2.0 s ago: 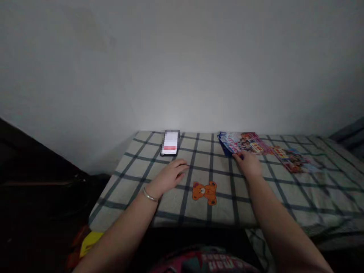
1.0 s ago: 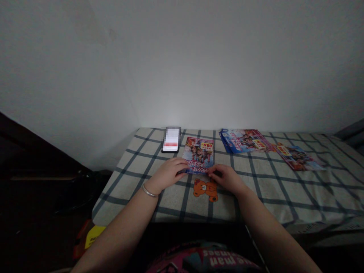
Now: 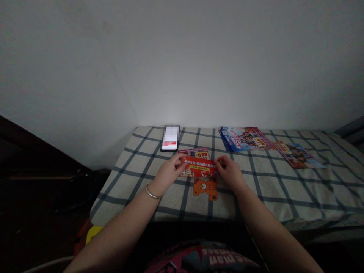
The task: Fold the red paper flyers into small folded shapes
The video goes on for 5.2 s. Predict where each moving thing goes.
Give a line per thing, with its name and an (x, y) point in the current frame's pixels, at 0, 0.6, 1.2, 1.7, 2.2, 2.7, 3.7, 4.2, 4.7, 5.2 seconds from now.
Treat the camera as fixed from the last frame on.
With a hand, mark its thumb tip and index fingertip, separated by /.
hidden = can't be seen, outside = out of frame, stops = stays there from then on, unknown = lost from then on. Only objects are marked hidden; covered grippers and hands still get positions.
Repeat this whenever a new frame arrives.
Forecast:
left hand: (186, 165)/(187, 157) (183, 159)/(186, 159) (183, 164)/(186, 159) (191, 164)/(191, 150) (188, 157)/(191, 155) (192, 160)/(193, 151) (187, 157)/(189, 152) stops
right hand: (215, 162)/(216, 164) (207, 153)/(208, 155) (206, 154)/(207, 155) (213, 156)/(215, 156) (214, 155)/(216, 155) (216, 153)/(219, 154) (213, 156)/(214, 152) stops

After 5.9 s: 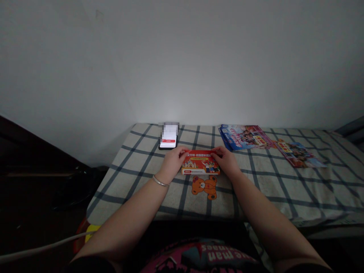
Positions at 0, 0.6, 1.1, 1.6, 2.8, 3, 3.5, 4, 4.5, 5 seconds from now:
left hand: (187, 153)/(188, 152) (187, 154)/(188, 154) (187, 153)/(187, 153) (187, 154)/(188, 153) (188, 158)/(189, 156) (189, 159)/(187, 157) (197, 165)/(191, 157) (197, 169)/(191, 156) (194, 167)/(191, 153) (194, 168)/(193, 154)
right hand: (212, 155)/(211, 153) (212, 155)/(210, 154) (212, 153)/(210, 154) (212, 153)/(209, 153) (205, 162)/(209, 154) (204, 162)/(209, 155) (198, 166)/(208, 156) (197, 170)/(207, 154) (201, 168)/(208, 153) (208, 166)/(211, 153)

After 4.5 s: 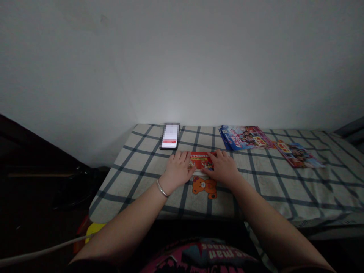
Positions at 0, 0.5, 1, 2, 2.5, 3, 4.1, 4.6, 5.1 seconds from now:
colorful printed paper flyer: (200, 163) (200, 163) (198, 163) (199, 163) (199, 164) (199, 163) (201, 152) stops
left hand: (195, 167)/(191, 153) (195, 168)/(194, 155) (196, 169)/(194, 155) (188, 172)/(190, 158) (183, 172)/(188, 159) (194, 160)/(191, 156) (197, 159)/(197, 158) stops
right hand: (202, 168)/(208, 153) (209, 166)/(211, 153) (201, 168)/(200, 155) (210, 171)/(208, 156) (214, 173)/(209, 160) (208, 174)/(203, 169) (208, 159)/(205, 158) (204, 159)/(202, 159) (205, 159)/(203, 160)

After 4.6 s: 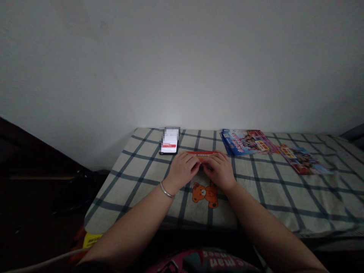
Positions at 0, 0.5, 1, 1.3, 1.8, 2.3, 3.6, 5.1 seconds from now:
left hand: (199, 163)/(198, 164) (198, 164)/(198, 166) (194, 160)/(194, 161) (192, 158)/(192, 159) (190, 157)/(191, 158) (196, 161)/(197, 161) (187, 159)/(190, 158) (190, 158)/(190, 157)
right hand: (204, 164)/(203, 164) (206, 164)/(203, 165) (213, 161)/(211, 162) (215, 160)/(213, 160) (221, 157)/(218, 156) (209, 163)/(208, 164) (214, 162)/(213, 163) (210, 168)/(208, 168)

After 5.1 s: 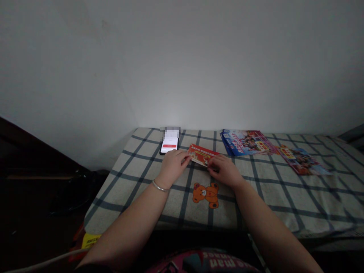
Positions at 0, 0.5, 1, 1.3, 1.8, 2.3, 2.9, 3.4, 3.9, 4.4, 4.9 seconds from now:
colorful printed paper flyer: (203, 156) (200, 155) (199, 155) (201, 157) (203, 160) (202, 163) (204, 163) (206, 160) (208, 160) (204, 166) (202, 168)
left hand: (190, 158)/(189, 158) (185, 154)/(187, 154) (187, 158)/(189, 156) (191, 161)/(194, 158) (194, 163)/(197, 161) (202, 170)/(202, 166) (198, 164)/(198, 164) (198, 164)/(199, 163) (199, 165)/(197, 167) (197, 161)/(197, 159) (197, 162)/(198, 160)
right hand: (210, 169)/(208, 168) (211, 171)/(205, 160) (211, 167)/(208, 168) (206, 171)/(205, 171) (208, 172)/(206, 172) (206, 166)/(205, 166) (210, 160)/(211, 161) (215, 157)/(215, 159) (217, 156)/(217, 157) (209, 160)/(210, 162) (207, 163)/(207, 163)

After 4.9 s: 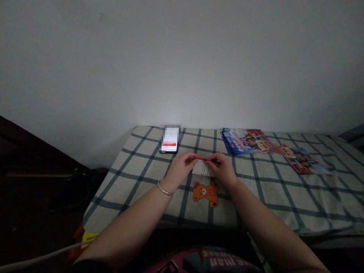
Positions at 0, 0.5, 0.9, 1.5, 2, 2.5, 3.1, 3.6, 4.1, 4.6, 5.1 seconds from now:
left hand: (197, 161)/(198, 158) (193, 156)/(193, 157) (191, 154)/(191, 156) (190, 155)/(191, 156) (189, 159)/(189, 160) (190, 159)/(191, 157) (191, 160)/(192, 162) (194, 165)/(192, 163) (197, 168)/(194, 166) (197, 171)/(194, 165) (192, 171)/(195, 162)
right hand: (207, 161)/(207, 162) (209, 159)/(207, 157) (211, 157)/(211, 154) (211, 156)/(212, 157) (210, 160)/(209, 161) (210, 160)/(208, 160) (213, 161)/(204, 161) (203, 168)/(205, 162) (202, 172)/(205, 163) (203, 172)/(205, 162) (205, 173)/(205, 161)

